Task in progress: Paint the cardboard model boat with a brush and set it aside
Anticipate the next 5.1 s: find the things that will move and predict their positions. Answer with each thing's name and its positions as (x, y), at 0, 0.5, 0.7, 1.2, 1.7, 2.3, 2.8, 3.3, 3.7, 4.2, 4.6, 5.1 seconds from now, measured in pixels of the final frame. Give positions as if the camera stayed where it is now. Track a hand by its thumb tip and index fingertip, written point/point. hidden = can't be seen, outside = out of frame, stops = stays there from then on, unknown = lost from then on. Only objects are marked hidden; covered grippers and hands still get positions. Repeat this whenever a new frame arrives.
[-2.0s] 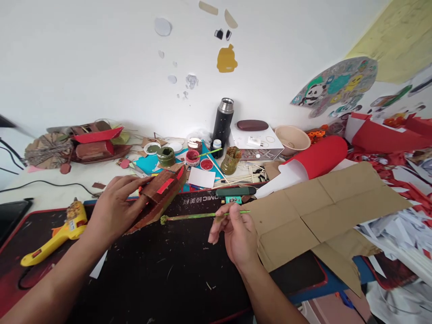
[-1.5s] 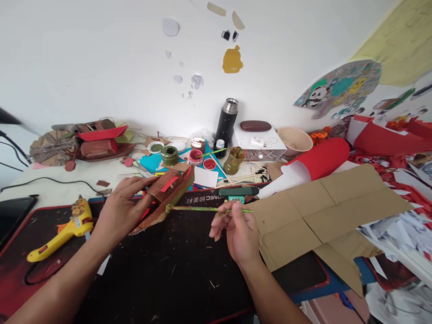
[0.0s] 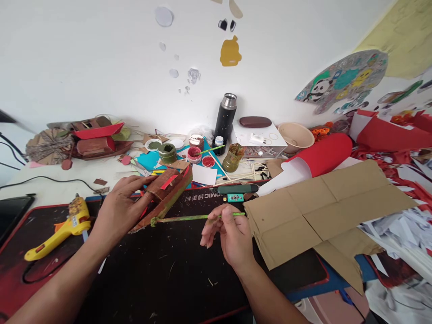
green-handled paintbrush: (198, 217) (199, 217) (196, 218) (195, 219) (197, 219) (200, 215) (204, 212) (206, 209) (197, 217) (203, 213) (198, 218) (194, 221)
right hand: (226, 204)/(209, 219) (227, 204)/(210, 218) (223, 206)/(206, 221) (223, 205)/(205, 220) (224, 206)/(208, 221) (230, 201)/(213, 215) (231, 201)/(215, 214) (235, 199)/(218, 210) (226, 203)/(210, 218) (231, 200)/(215, 214) (227, 203)/(211, 217) (221, 206)/(205, 222)

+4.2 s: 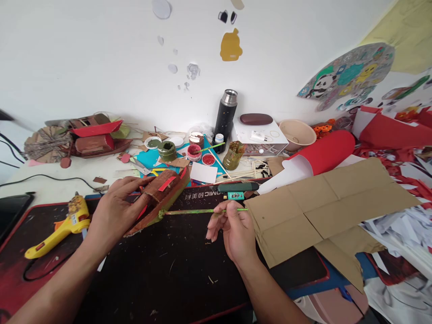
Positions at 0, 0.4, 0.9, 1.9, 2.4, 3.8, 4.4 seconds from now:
brown cardboard model boat: (161, 195) (162, 196) (163, 195) (156, 199) (154, 203) (150, 208) (147, 210)
green-handled paintbrush: (203, 212) (198, 216) (194, 220) (199, 215) (208, 208) (214, 204) (220, 199)
left hand: (149, 189)/(152, 181) (149, 189)/(152, 180) (150, 188)/(154, 180) (145, 190)/(148, 183) (143, 191)/(145, 183) (144, 197)/(147, 189) (138, 199)/(141, 189)
right hand: (231, 199)/(215, 212) (227, 201)/(211, 215) (221, 205)/(205, 220) (229, 201)/(213, 216) (236, 196)/(220, 207) (242, 192)/(226, 204) (246, 190)/(230, 201)

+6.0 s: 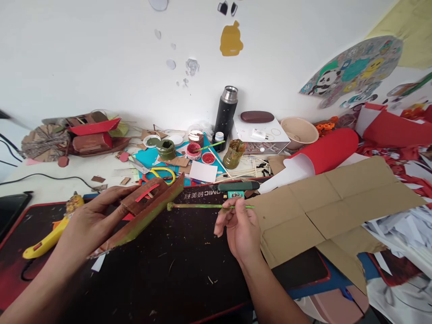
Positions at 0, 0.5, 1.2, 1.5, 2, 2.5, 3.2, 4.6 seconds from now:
brown cardboard model boat: (142, 212) (146, 209) (151, 205) (152, 204) (151, 205) (149, 205) (149, 210) (158, 218)
green-handled paintbrush: (210, 206) (208, 208) (192, 224) (192, 223) (193, 222) (203, 214) (208, 209) (208, 210)
left hand: (135, 197)/(139, 190) (138, 194)/(142, 188) (140, 192)/(143, 182) (139, 192)/(142, 182) (140, 192)/(142, 182) (139, 194)/(142, 185) (140, 198)/(145, 188) (132, 219)/(129, 214)
right hand: (241, 196)/(224, 207) (236, 198)/(220, 209) (220, 208)/(204, 224) (221, 205)/(205, 222) (223, 204)/(206, 220) (231, 199)/(214, 214) (239, 196)/(222, 208) (242, 196)/(227, 208)

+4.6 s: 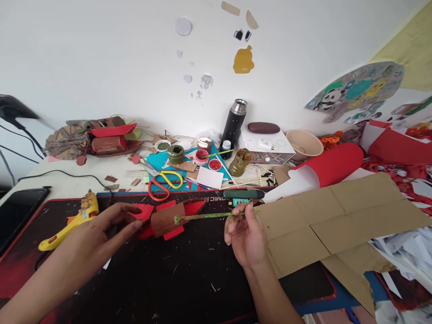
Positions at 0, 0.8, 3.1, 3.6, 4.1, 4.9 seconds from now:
brown cardboard model boat: (166, 220) (173, 211) (123, 203) (119, 206) (116, 208) (114, 210)
green-handled paintbrush: (216, 215) (215, 217) (177, 210) (178, 209) (187, 203) (189, 201)
left hand: (143, 218)/(139, 214) (164, 205)/(156, 196) (133, 167)/(133, 169) (129, 168)/(129, 169) (128, 172)/(130, 168) (130, 174)/(131, 167)
right hand: (250, 203)/(234, 214) (251, 204)/(235, 216) (206, 197)/(189, 209) (206, 196)/(190, 211) (209, 193)/(195, 206) (211, 190)/(197, 203)

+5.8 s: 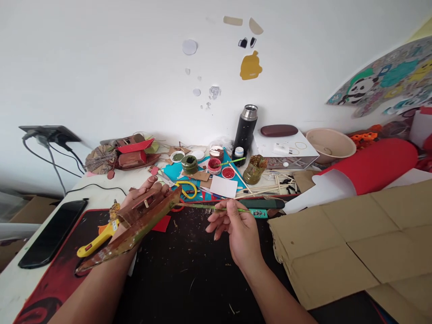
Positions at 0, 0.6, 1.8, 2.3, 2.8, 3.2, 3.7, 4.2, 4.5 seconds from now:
brown cardboard model boat: (135, 224) (134, 224) (128, 229) (125, 231) (127, 229) (128, 227) (127, 228) (127, 227) (130, 226)
right hand: (228, 197)/(216, 209) (227, 200)/(214, 212) (233, 196)/(219, 207) (233, 195)/(220, 206) (230, 198)/(216, 209) (227, 202)/(213, 215) (231, 199)/(217, 211) (228, 201)/(215, 214) (226, 204)/(211, 218)

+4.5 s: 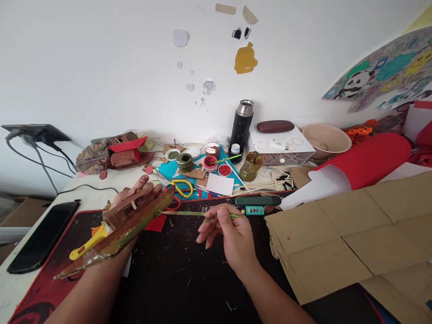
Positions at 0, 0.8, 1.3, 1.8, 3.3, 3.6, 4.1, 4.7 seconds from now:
brown cardboard model boat: (124, 227) (127, 225) (128, 224) (134, 224) (143, 220) (143, 219) (145, 218) (141, 219)
green-handled paintbrush: (199, 213) (199, 214) (198, 215) (201, 214) (190, 226) (184, 232) (180, 238) (186, 231)
left hand: (136, 187)/(139, 181) (138, 188)/(142, 182) (140, 188)/(144, 179) (145, 187)/(143, 179) (148, 187)/(150, 178) (149, 187)/(150, 177) (151, 187)/(153, 177) (149, 187)/(150, 178)
right hand: (221, 203)/(207, 217) (220, 204)/(206, 217) (218, 205)/(205, 218) (219, 205)/(205, 219) (213, 213)/(199, 231) (211, 216)/(198, 234) (207, 222)/(193, 241) (212, 215)/(199, 233)

